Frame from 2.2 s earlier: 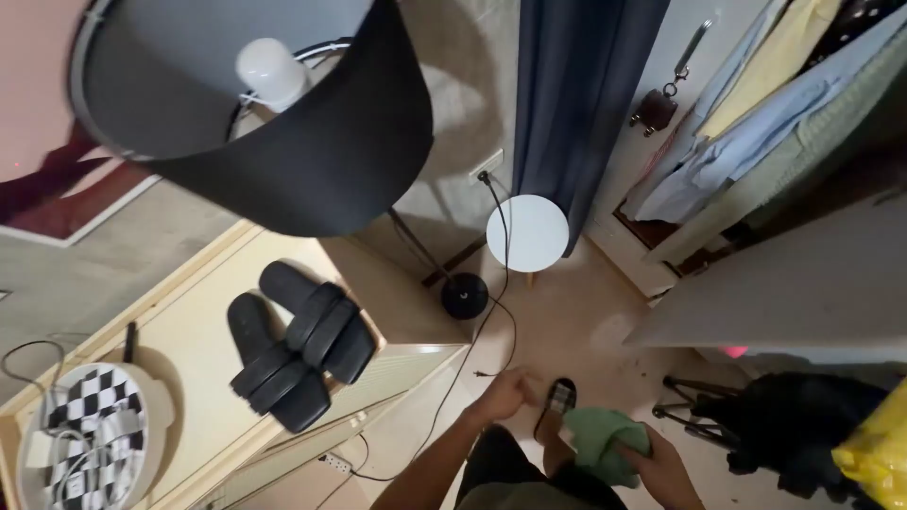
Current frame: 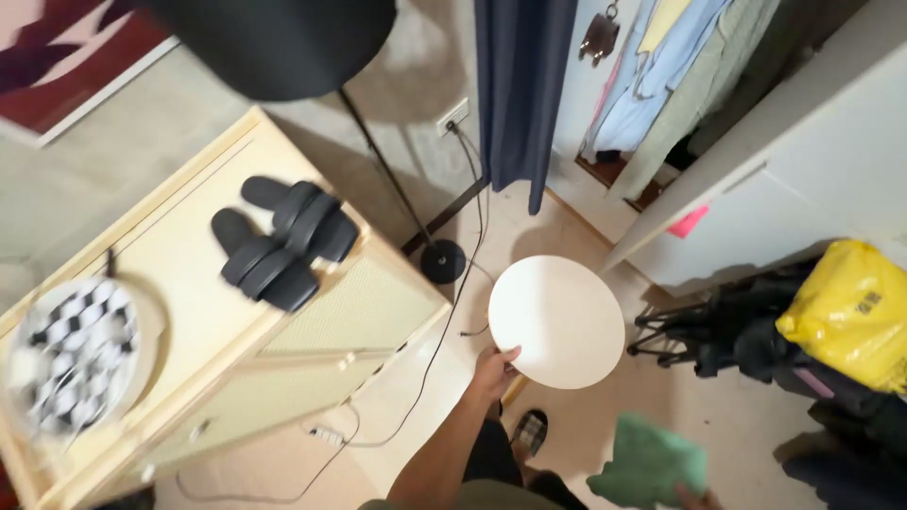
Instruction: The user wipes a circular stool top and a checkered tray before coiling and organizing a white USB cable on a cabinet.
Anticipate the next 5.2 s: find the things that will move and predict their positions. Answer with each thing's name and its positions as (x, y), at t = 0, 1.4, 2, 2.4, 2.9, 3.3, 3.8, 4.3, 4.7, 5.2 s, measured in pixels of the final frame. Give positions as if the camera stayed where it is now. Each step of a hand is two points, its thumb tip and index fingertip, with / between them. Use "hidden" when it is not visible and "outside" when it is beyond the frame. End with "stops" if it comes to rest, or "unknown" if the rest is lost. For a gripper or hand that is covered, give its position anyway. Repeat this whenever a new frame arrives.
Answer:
round white stool: (557, 322) (527, 386) (506, 436) hidden hidden hidden hidden hidden hidden hidden
green cleaning cloth: (649, 463) outside outside outside (500, 425) (438, 505) (500, 400) (474, 370) (579, 353) (557, 368)
right hand: (703, 487)/(681, 464) (623, 487)/(594, 434) (617, 498)/(577, 457) (744, 496)/(686, 451) (478, 452)/(446, 443) outside (502, 383)/(504, 378) (479, 369)/(481, 362) (567, 313)/(562, 304) (537, 403)/(544, 387)

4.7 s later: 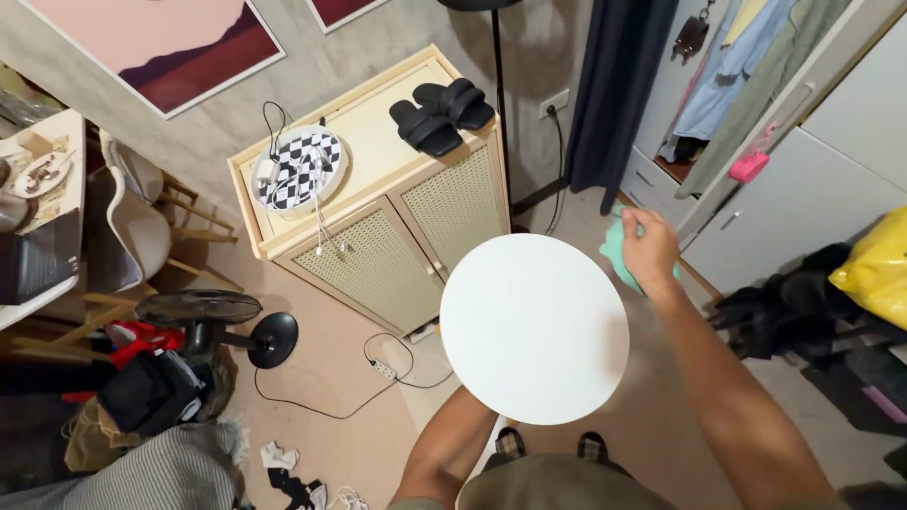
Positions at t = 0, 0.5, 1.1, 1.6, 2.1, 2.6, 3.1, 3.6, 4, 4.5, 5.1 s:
green cleaning cloth: (618, 252) (601, 244) (659, 288) (607, 288) (575, 290) (501, 313) (474, 329) (465, 337) (477, 345) (495, 331) (522, 377)
right hand: (614, 218)/(610, 214) (582, 270)/(589, 258) (644, 286)/(650, 285) (587, 307)/(591, 298) (532, 308)/(539, 283) (481, 346)/(463, 332) (475, 341)/(456, 325) (459, 344)/(439, 337) (475, 380)/(454, 364) (486, 369)/(465, 349) (509, 433)/(485, 406)

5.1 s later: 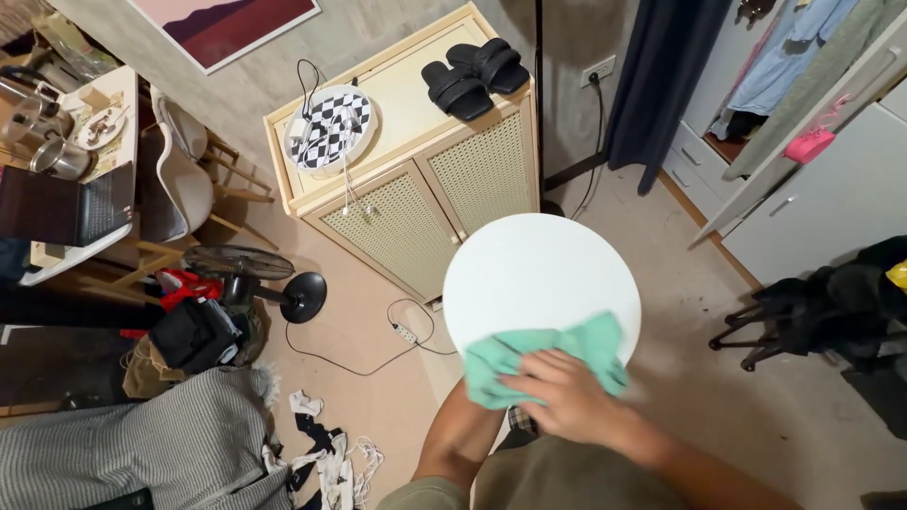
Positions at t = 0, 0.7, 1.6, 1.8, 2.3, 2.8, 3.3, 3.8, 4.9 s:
green cleaning cloth: (543, 354) (561, 298) (530, 352) (573, 249) (530, 266) (500, 298) (491, 340) (501, 334) (644, 348)
right hand: (524, 406)/(503, 378) (548, 327)/(540, 303) (513, 396)/(490, 380) (553, 268)/(550, 245) (496, 283)/(482, 266) (473, 321)/(454, 303) (458, 375)/(439, 356) (484, 358)/(455, 346) (641, 325)/(649, 324)

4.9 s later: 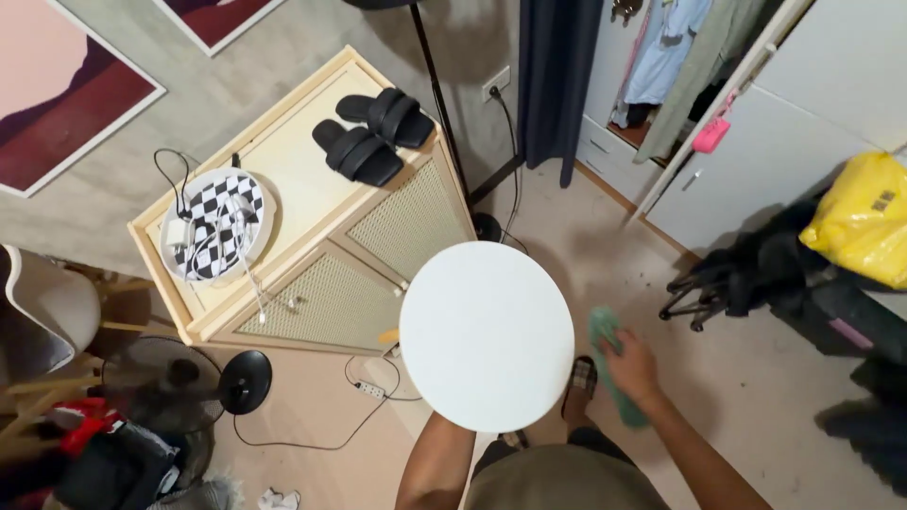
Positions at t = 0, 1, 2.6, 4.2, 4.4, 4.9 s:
round white stool: hidden (580, 74) (573, 96) (467, 159) stops
green cleaning cloth: (611, 361) (630, 316) (604, 246) hidden (479, 266) (363, 231)
round checkered tray: (217, 225) (217, 225) (217, 225) (217, 225) (217, 225) (249, 220)
white USB cable with plug: (237, 238) (237, 238) hidden (268, 247) (282, 244) (235, 239)
right hand: (602, 340)/(608, 335) (616, 278)/(609, 275) (590, 219)/(591, 224) unknown

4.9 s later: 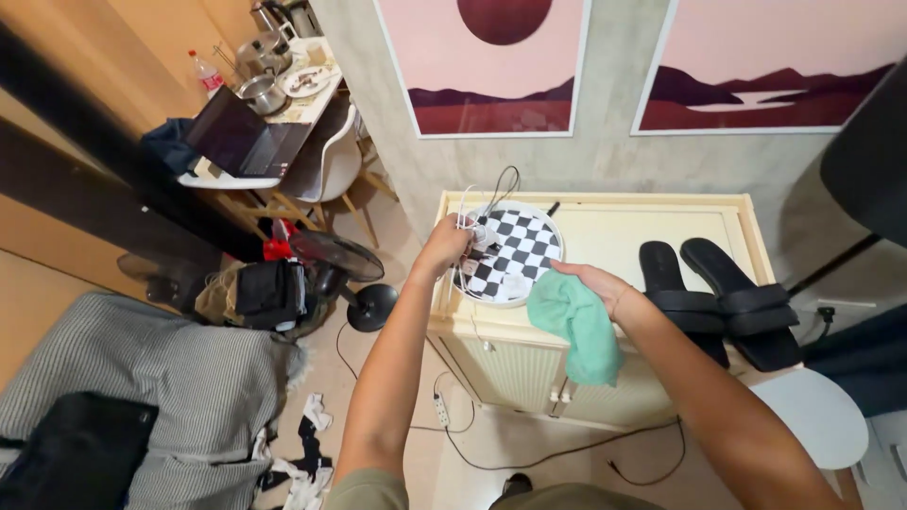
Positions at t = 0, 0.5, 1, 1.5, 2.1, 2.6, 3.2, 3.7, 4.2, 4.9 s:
green cleaning cloth: (575, 324) (580, 317) (657, 328) (674, 335) (671, 340) (665, 339) (658, 337) (655, 338) (667, 337) (666, 343)
round checkered tray: (510, 252) (516, 246) (582, 248) (611, 250) (615, 247) (607, 247) (610, 247) (607, 249) (619, 243) (633, 236)
white USB cable with plug: (473, 241) (466, 224) (457, 240) (481, 143) (478, 215) (477, 239) stops
white charger with black cable: (478, 217) (478, 217) (478, 217) (478, 217) (478, 217) (478, 217) (564, 228) (564, 232) (480, 206) (485, 238)
small white paper packet: (514, 288) (514, 288) (514, 288) (514, 288) (514, 288) (514, 288) (514, 288) (514, 288) (514, 288) (585, 278)
left hand: (471, 233)/(474, 226) (472, 226)/(475, 213) (464, 246)/(470, 229) (484, 143)/(488, 128) (483, 211)/(484, 200) (530, 241)/(537, 202) (558, 261)/(575, 239) (563, 264)/(569, 257) (491, 213)/(489, 204) (568, 270)/(563, 251)
right hand: (552, 261)/(540, 280) (571, 259)/(558, 271) (652, 269)/(640, 281) (677, 278)/(663, 288) (679, 283)/(663, 293) (670, 283)/(659, 294) (664, 283)/(651, 291) (664, 284)/(650, 292) (680, 286)/(666, 290) (692, 295)/(679, 300)

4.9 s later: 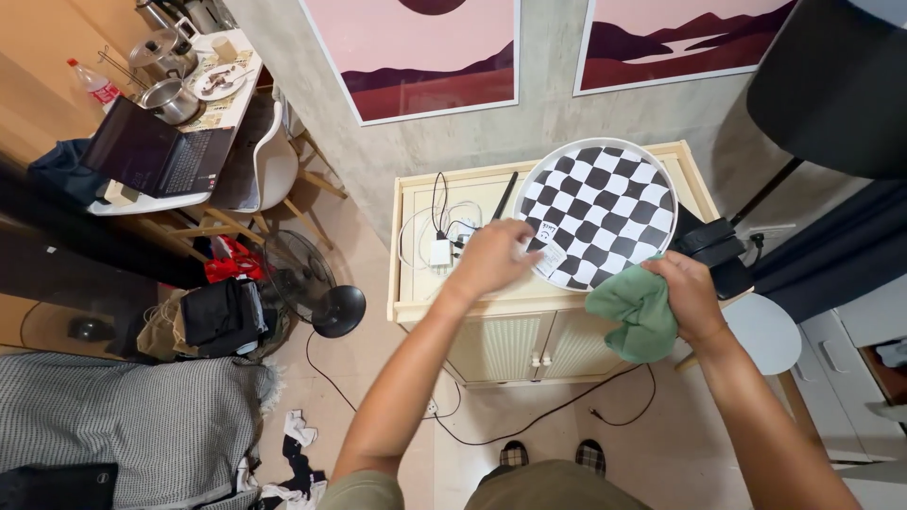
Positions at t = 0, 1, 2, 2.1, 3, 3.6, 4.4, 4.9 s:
green cleaning cloth: (633, 312) (637, 376) (557, 487) (564, 496) (654, 470) (625, 415) (613, 413) (690, 386)
round checkered tray: (597, 215) (588, 261) (461, 434) (469, 441) (574, 469) (642, 406) (642, 356) (640, 355)
small white paper packet: (550, 259) (457, 403) outside outside outside outside hidden hidden
left hand: (535, 255)/(527, 237) (452, 415)/(451, 411) outside outside (550, 459)/(533, 435) (654, 429)/(621, 394) (636, 383)/(607, 344) (620, 367)/(605, 332)
right hand: (651, 263)/(639, 268) (656, 324)/(643, 325) (532, 438)/(525, 444) (539, 446)/(530, 450) (637, 430)/(620, 424) (622, 431)/(624, 403) (629, 405)/(625, 388) (658, 406)/(641, 390)

